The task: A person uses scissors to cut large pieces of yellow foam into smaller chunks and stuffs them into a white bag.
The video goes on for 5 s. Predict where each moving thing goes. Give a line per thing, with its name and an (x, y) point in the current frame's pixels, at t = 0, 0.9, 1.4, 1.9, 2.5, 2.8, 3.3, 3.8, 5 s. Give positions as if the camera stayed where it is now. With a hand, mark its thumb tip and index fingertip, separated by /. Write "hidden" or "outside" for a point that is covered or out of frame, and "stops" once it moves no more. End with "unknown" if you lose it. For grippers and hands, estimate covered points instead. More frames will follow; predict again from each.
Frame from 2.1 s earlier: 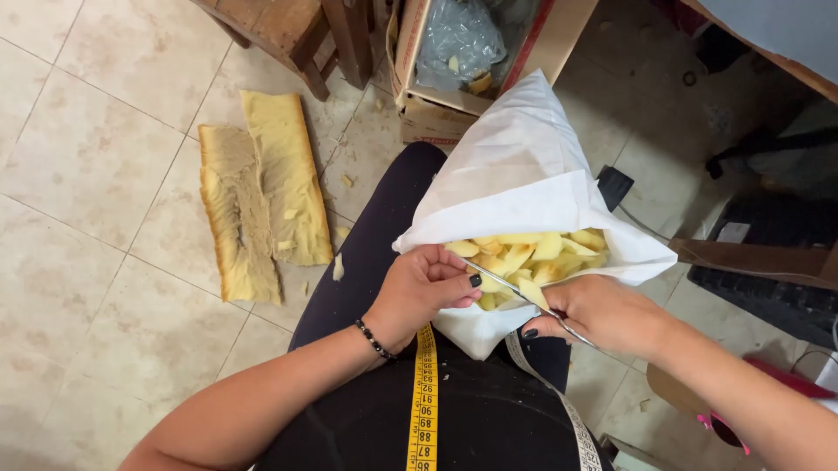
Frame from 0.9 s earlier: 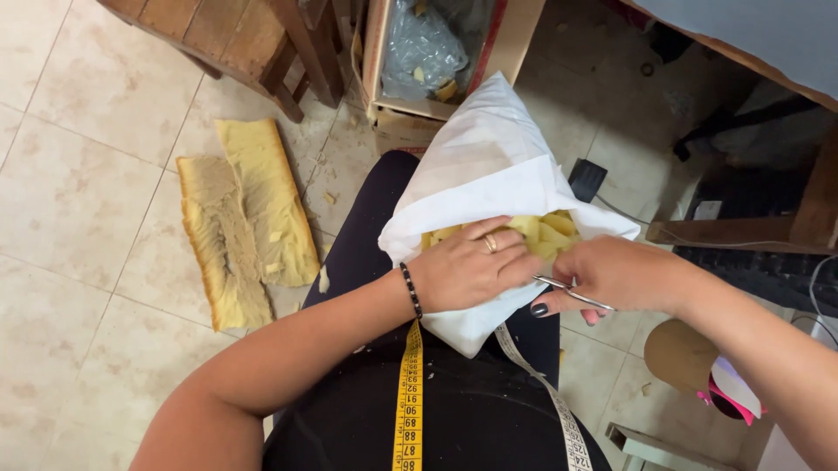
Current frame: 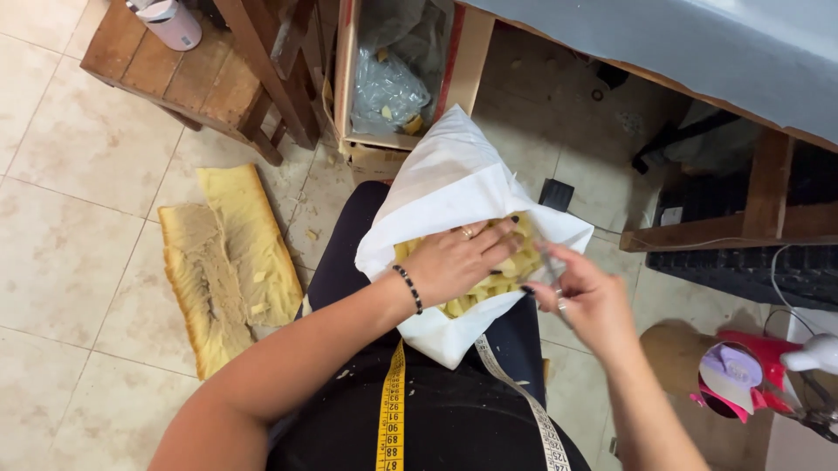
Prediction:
metal scissors: (550, 268) (529, 307) (696, 21) hidden hidden hidden hidden hidden hidden
white fabric bag of foam chunks: (465, 235) (437, 231) (450, 236) (454, 235) (480, 236) (468, 240) (465, 229) (472, 234) (466, 231)
small yellow foam chunk: hidden hidden hidden hidden (466, 318) (466, 318) (477, 334) (489, 351) hidden
left hand: (498, 260)/(518, 236) (479, 204)/(488, 181) (481, 245)/(507, 207) (371, 247)/(340, 210) (397, 287)/(399, 226) (413, 317)/(433, 286) (440, 352)/(442, 321) (448, 366)/(447, 360) (460, 355)/(453, 348)
right hand: (532, 289)/(545, 250) (487, 306)/(503, 311) (684, 95)/(712, 65) (640, 12)/outside (469, 231)/(459, 217) (451, 249)/(432, 229) (478, 365)/(482, 344) (506, 356)/(500, 340) (485, 317)/(456, 285)

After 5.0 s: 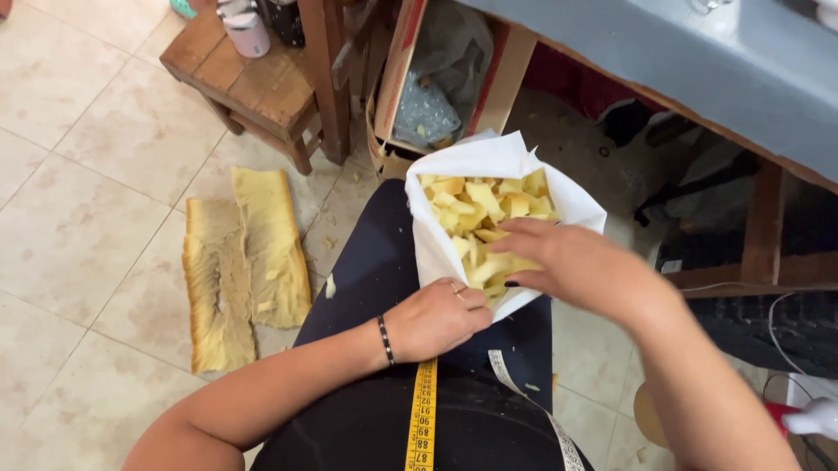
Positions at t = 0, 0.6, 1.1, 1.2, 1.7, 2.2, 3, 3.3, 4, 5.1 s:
white fabric bag of foam chunks: (495, 220) (564, 153) (557, 195) (569, 199) (565, 243) (583, 263) (558, 275) (519, 271) (514, 248) (530, 170)
left hand: (483, 327)/(477, 322) (511, 108)/(482, 96) (427, 182)/(423, 173) (436, 213)/(430, 178) (459, 240)/(472, 187) (497, 210)/(488, 193) (492, 214)/(460, 203) (462, 187)/(456, 191) (540, 228)/(539, 166) (436, 47)/(440, 44)
right hand: (517, 277)/(492, 248) (677, 175)/(706, 170) (667, 300)/(662, 287) (666, 316)/(672, 319) (663, 313)/(681, 305) (615, 169)/(641, 92) (567, 278)/(589, 150) (561, 285)/(564, 213) (543, 179)/(579, 185) (807, 210)/(762, 175)

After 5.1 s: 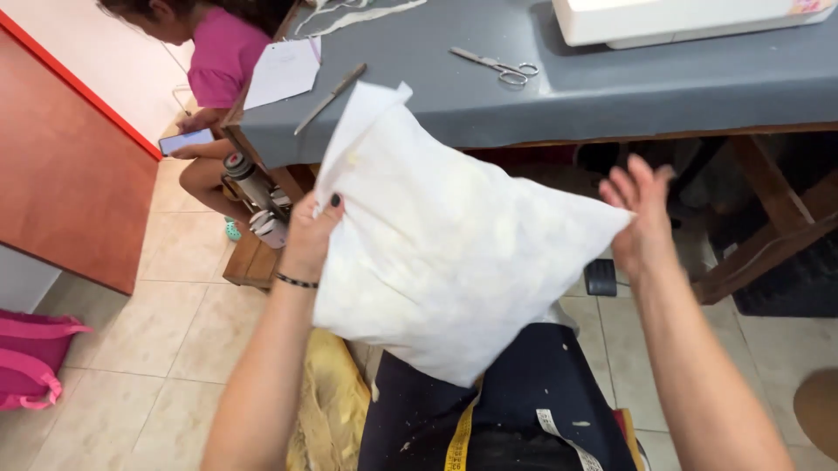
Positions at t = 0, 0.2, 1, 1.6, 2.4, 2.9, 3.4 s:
white fabric bag of foam chunks: (445, 235) (460, 256) (457, 286) (449, 287) (451, 286) (448, 287) (476, 296)
left hand: (346, 194)/(351, 190) (378, 233)/(379, 230) (464, 282)/(459, 276) (500, 387)/(515, 368) (421, 365)/(430, 352) (428, 255)/(424, 232) (446, 236)/(453, 243)
right hand: (652, 171)/(627, 159) (557, 238)/(526, 241) (497, 265)/(494, 256) (513, 299)/(501, 262) (493, 316)/(514, 322) (491, 268)/(496, 202) (544, 258)/(538, 248)

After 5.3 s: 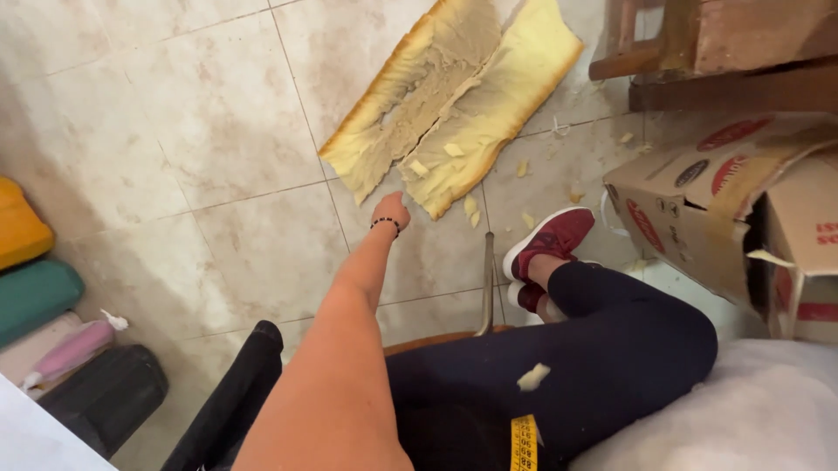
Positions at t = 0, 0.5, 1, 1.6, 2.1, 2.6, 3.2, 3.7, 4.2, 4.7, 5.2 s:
white fabric bag of foam chunks: hidden hidden hidden (737, 399) (709, 385) outside stops
yellow foam sheet: (409, 94) (409, 94) (397, 115) (413, 99) (465, 72) (794, 166) (792, 437) (741, 344) (658, 394) stops
yellow foam sheet: (495, 111) (495, 111) (495, 111) (495, 111) (545, 82) (653, 200) stops
left hand: (406, 209)/(401, 193) (392, 211)/(387, 199) (391, 213)/(377, 199) (392, 200)/(375, 182) (440, 138)/(443, 131) outside outside outside outside outside outside

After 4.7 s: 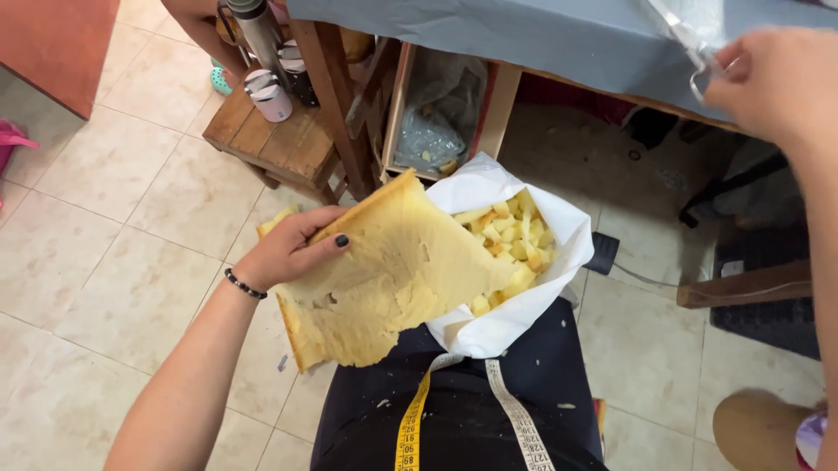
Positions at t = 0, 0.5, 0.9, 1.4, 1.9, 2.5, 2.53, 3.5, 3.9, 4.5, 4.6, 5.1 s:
metal scissors: (687, 43) (542, 331) (523, 307) (521, 317) (522, 307) (539, 310) (541, 309) (539, 316) (530, 316) (536, 317) (533, 326) (528, 341)
yellow foam sheet: (386, 272) (404, 269) (412, 274) (402, 270) (420, 277) (409, 281) (409, 281) (422, 289) (435, 296) (425, 298) (430, 302) (433, 304)
left hand: (346, 239)/(364, 217) (352, 236)/(369, 218) (382, 241)/(388, 244) (363, 235)/(375, 222) (393, 249)/(403, 237) (372, 248)/(385, 238) (372, 248)/(386, 238) (391, 253)/(404, 239) (412, 269)/(424, 257) (403, 258)/(413, 244) (406, 260)/(417, 247) (422, 265)/(427, 252)
right hand: (709, 91)/(718, 81) (545, 368)/(509, 356) (506, 336)/(505, 353) (512, 342)/(505, 368) (498, 332)/(498, 354) (517, 346)/(528, 355) (518, 343)/(531, 353) (518, 349)/(530, 358) (501, 339)/(521, 350) (515, 347)/(526, 354) (508, 353)/(525, 349) (501, 350)/(515, 380)

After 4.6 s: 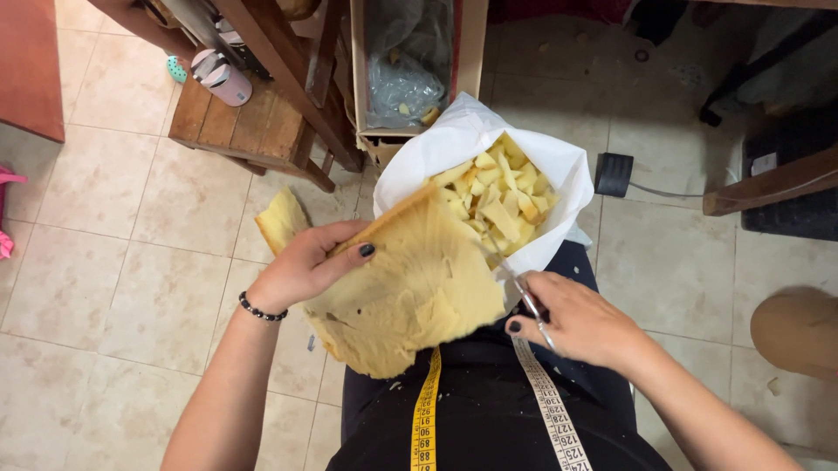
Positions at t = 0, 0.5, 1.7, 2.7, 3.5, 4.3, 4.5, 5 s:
metal scissors: (521, 290) (520, 307) (525, 272) (524, 261) (543, 257) (530, 248) (553, 282) (517, 272)
yellow foam sheet: (409, 281) (414, 283) (419, 303) (425, 304) (409, 300) (407, 298) (400, 296) (406, 299)
left hand: (372, 242)/(386, 224) (391, 244)/(399, 227) (472, 250)/(480, 235) (468, 250)/(473, 237) (452, 251)/(450, 220) (448, 246)/(441, 216) (433, 235)/(444, 218) (443, 250)/(443, 227)
right hand: (504, 318)/(524, 308) (498, 314)/(518, 341) (511, 305)/(539, 294) (518, 299)/(556, 283) (545, 296)/(565, 291) (533, 289)/(550, 297) (536, 311)/(557, 288) (512, 307)/(536, 313)

